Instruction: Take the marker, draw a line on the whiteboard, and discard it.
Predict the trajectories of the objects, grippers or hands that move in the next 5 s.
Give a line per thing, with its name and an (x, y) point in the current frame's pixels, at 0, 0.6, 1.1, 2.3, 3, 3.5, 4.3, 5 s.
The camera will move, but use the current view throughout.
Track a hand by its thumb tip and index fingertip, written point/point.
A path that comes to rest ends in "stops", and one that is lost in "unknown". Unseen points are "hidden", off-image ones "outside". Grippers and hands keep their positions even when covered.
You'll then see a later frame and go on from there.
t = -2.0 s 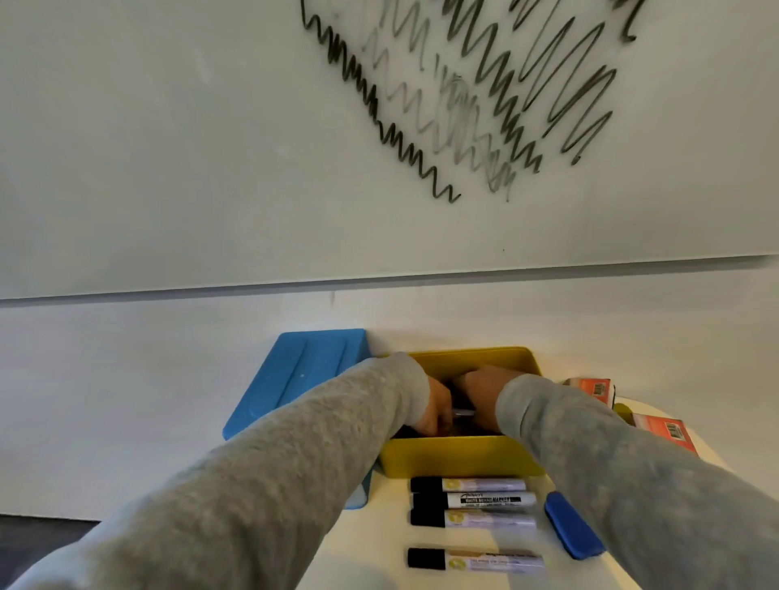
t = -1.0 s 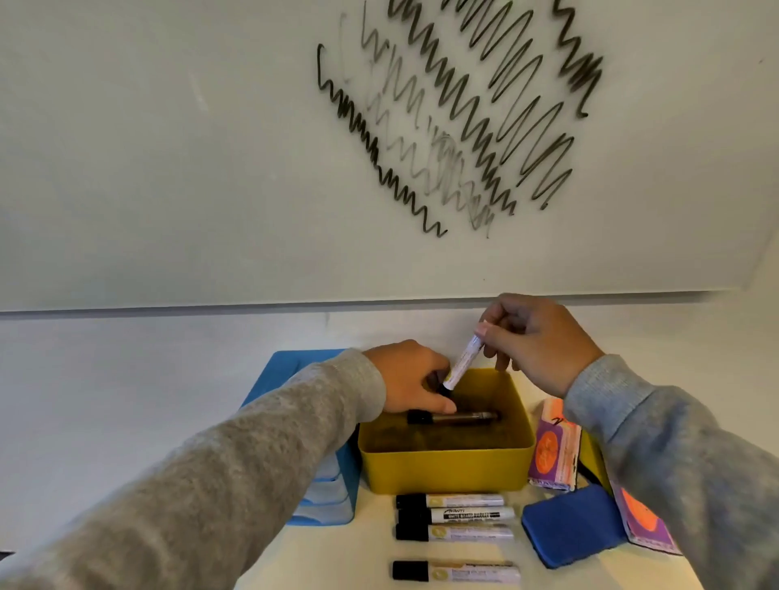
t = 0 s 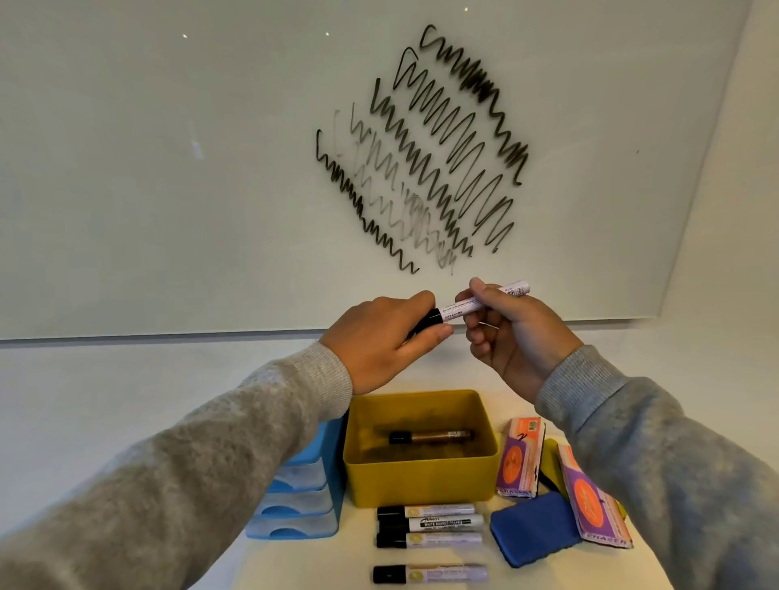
white-barrelled marker: (472, 304) (510, 265) (501, 205) (517, 26) (572, 14) (538, 21) (416, 57) (370, 99)
black cap of white marker: (428, 320) (434, 302) (382, 203) (394, 44) (395, 46) (380, 52) (314, 131) (295, 153)
left hand: (447, 326)/(423, 328) (443, 305)/(424, 340) (405, 201)/(376, 232) (409, 36)/outside (411, 39)/outside (396, 42)/outside (324, 126)/(306, 71) (305, 152)/(284, 96)
right hand: (468, 282)/(456, 302) (493, 249)/(492, 267) (475, 201)/(470, 211) (484, 23)/(485, 3) (532, 17)/outside (503, 17)/outside (389, 48)/(386, 37) (346, 91)/(342, 80)

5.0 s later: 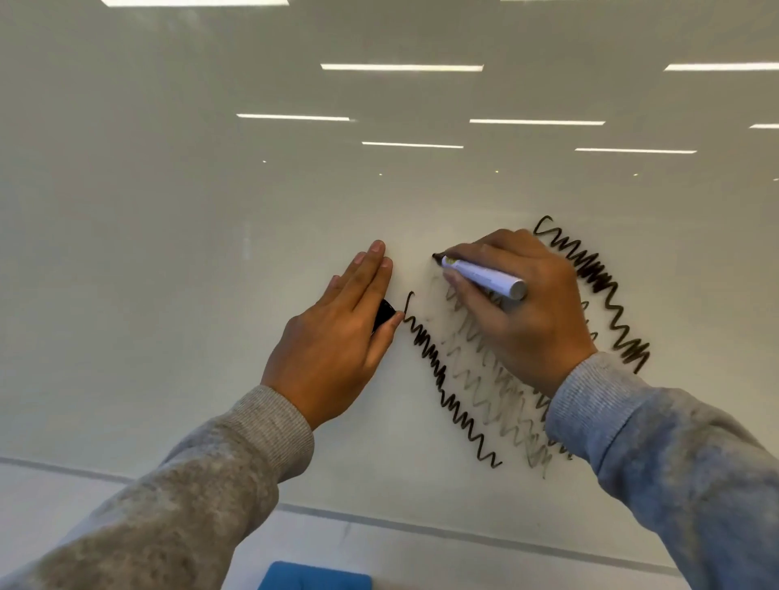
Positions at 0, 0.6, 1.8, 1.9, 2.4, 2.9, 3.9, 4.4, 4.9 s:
white-barrelled marker: (482, 276) (447, 333) (521, 495) (538, 521) outside outside outside outside outside
black cap of white marker: (385, 313) (369, 347) (362, 541) (371, 567) outside outside outside outside outside
left hand: (397, 315)/(385, 255) (379, 351)/(368, 289) (365, 540)/outside (368, 573)/outside outside outside outside outside outside
right hand: (458, 266)/(453, 253) (420, 326)/(415, 312) (486, 494)/(485, 488) (494, 525)/(504, 513) outside/(597, 586) outside outside outside outside

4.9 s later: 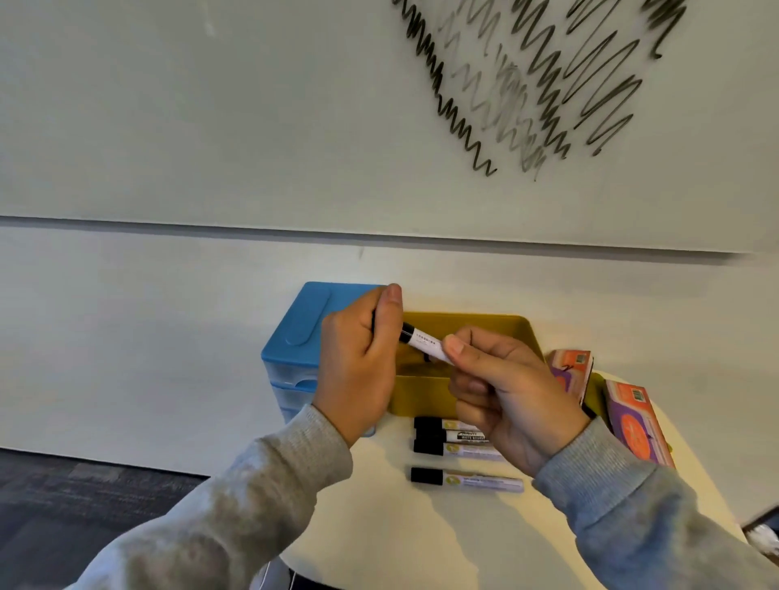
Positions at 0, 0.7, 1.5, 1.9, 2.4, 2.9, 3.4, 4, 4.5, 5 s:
white-barrelled marker: (431, 346) (186, 362) (247, 523) hidden hidden hidden hidden hidden hidden hidden
black cap of white marker: (405, 332) (182, 338) (255, 514) hidden hidden hidden hidden hidden hidden hidden
gold marker with blue end: (467, 357) (467, 357) (467, 357) (467, 357) (467, 357) (467, 357) (467, 357) (467, 357) (484, 334) (507, 304)
black cap of gold marker: (436, 355) (436, 355) (436, 355) (436, 355) (436, 355) (436, 355) (436, 355) (436, 355) (443, 343) (452, 328)
left hand: (398, 280)/(397, 335) (206, 350)/(205, 367) (247, 533)/(244, 534) (253, 531)/(242, 516) (242, 530)/(241, 504) (251, 491)/(242, 496) (415, 429)/(410, 438) (472, 403)/(453, 403) (474, 400)/(463, 395) (485, 322)/(483, 295)
right hand: (445, 344)/(456, 362) (324, 483)/(312, 468) (310, 480)/(297, 465) (308, 478)/(296, 464) (308, 476)/(296, 464) (316, 472)/(304, 465) (470, 405)/(462, 407) (484, 361)/(482, 359) (482, 365)/(482, 362) (492, 302)/(497, 304)

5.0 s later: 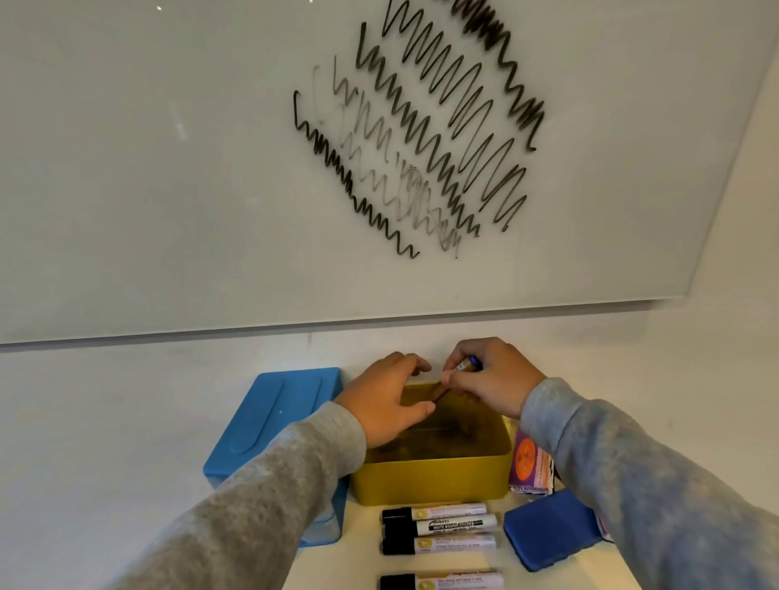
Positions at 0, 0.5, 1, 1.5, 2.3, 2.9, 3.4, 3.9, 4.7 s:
gold marker with blue end: (455, 376) (460, 377) (454, 382) (451, 390) (467, 379) (444, 360) (454, 365) (607, 270) (449, 209)
black cap of gold marker: (408, 407) (411, 390) (396, 410) (392, 423) (424, 430) (401, 408) (410, 415) (373, 423) (254, 197)
left hand: (436, 399)/(432, 369) (444, 383)/(446, 363) (424, 409)/(428, 420) (415, 422)/(413, 453) (441, 443)/(419, 467) (419, 416)/(397, 478) (430, 426)/(408, 476) (400, 430)/(386, 482) (254, 175)/(254, 148)
right hand: (440, 376)/(446, 378) (466, 360)/(477, 372) (452, 361)/(454, 378) (414, 390)/(418, 403) (440, 355)/(450, 389) (418, 320)/(431, 357) (435, 304)/(461, 344) (665, 161)/(694, 220) (409, 220)/(415, 201)

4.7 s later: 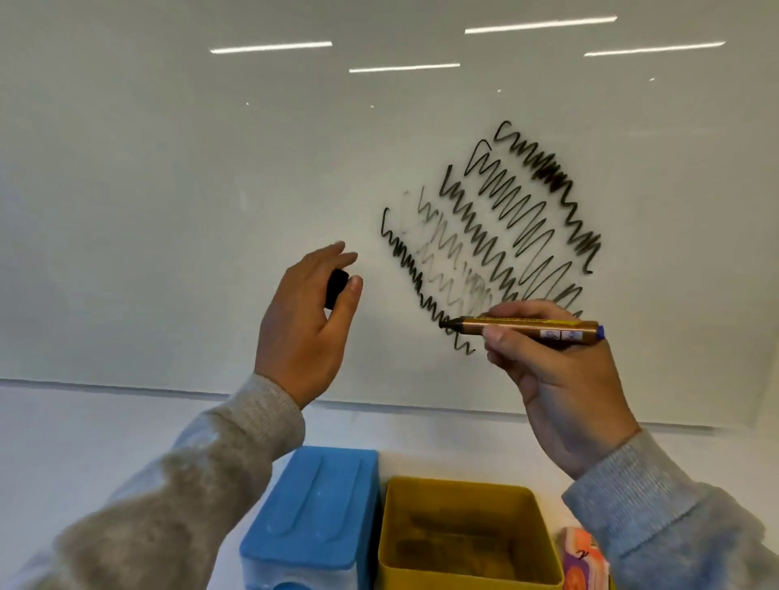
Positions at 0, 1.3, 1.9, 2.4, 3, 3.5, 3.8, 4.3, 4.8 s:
gold marker with blue end: (523, 328) (427, 290) (422, 323) (449, 347) (474, 375) (494, 373) (496, 394) (404, 266) (388, 246)
black cap of gold marker: (336, 287) (350, 299) (351, 303) (351, 306) (352, 308) (353, 309) (353, 310) (347, 314) (348, 315)
left hand: (351, 277)/(351, 253) (354, 301)/(335, 251) (355, 303)/(335, 254) (355, 306)/(335, 256) stops
right hand: (487, 335)/(493, 318) (397, 291)/(403, 287) (401, 313)/(408, 311) (424, 344)/(427, 337) (450, 370)/(454, 363) (465, 375)/(471, 369) (470, 390)/(475, 385) (381, 270)/(393, 263) (366, 257)/(378, 249)

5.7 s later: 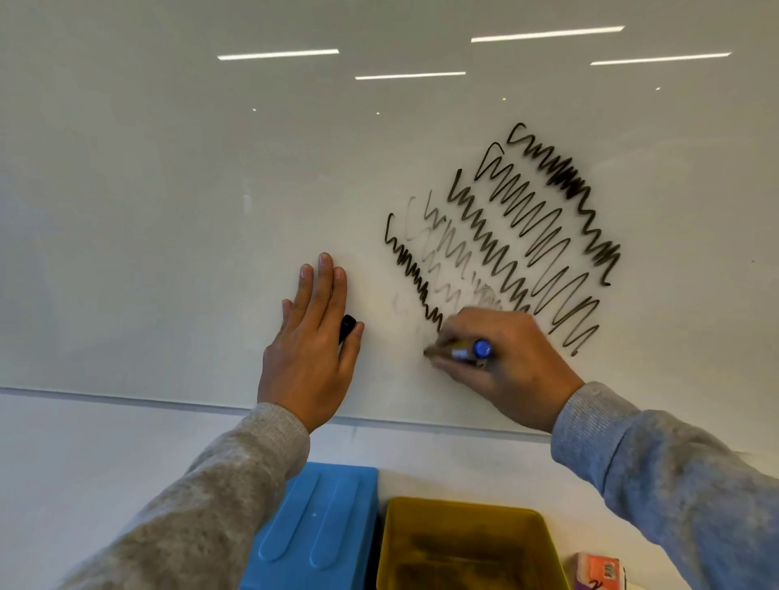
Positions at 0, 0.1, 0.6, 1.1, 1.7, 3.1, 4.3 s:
gold marker with blue end: (460, 350) (467, 362) (494, 369) (512, 391) (575, 589) outside outside
black cap of gold marker: (347, 326) (348, 327) (350, 325) (364, 355) (425, 580) outside outside
left hand: (357, 325)/(334, 269) (357, 325)/(334, 270) (357, 324)/(336, 269) (377, 351)/(364, 303) (415, 565)/(445, 536) outside outside
right hand: (435, 355)/(443, 349) (441, 370)/(447, 363) (468, 381)/(475, 372) (478, 410)/(501, 373) outside/(597, 539) outside outside

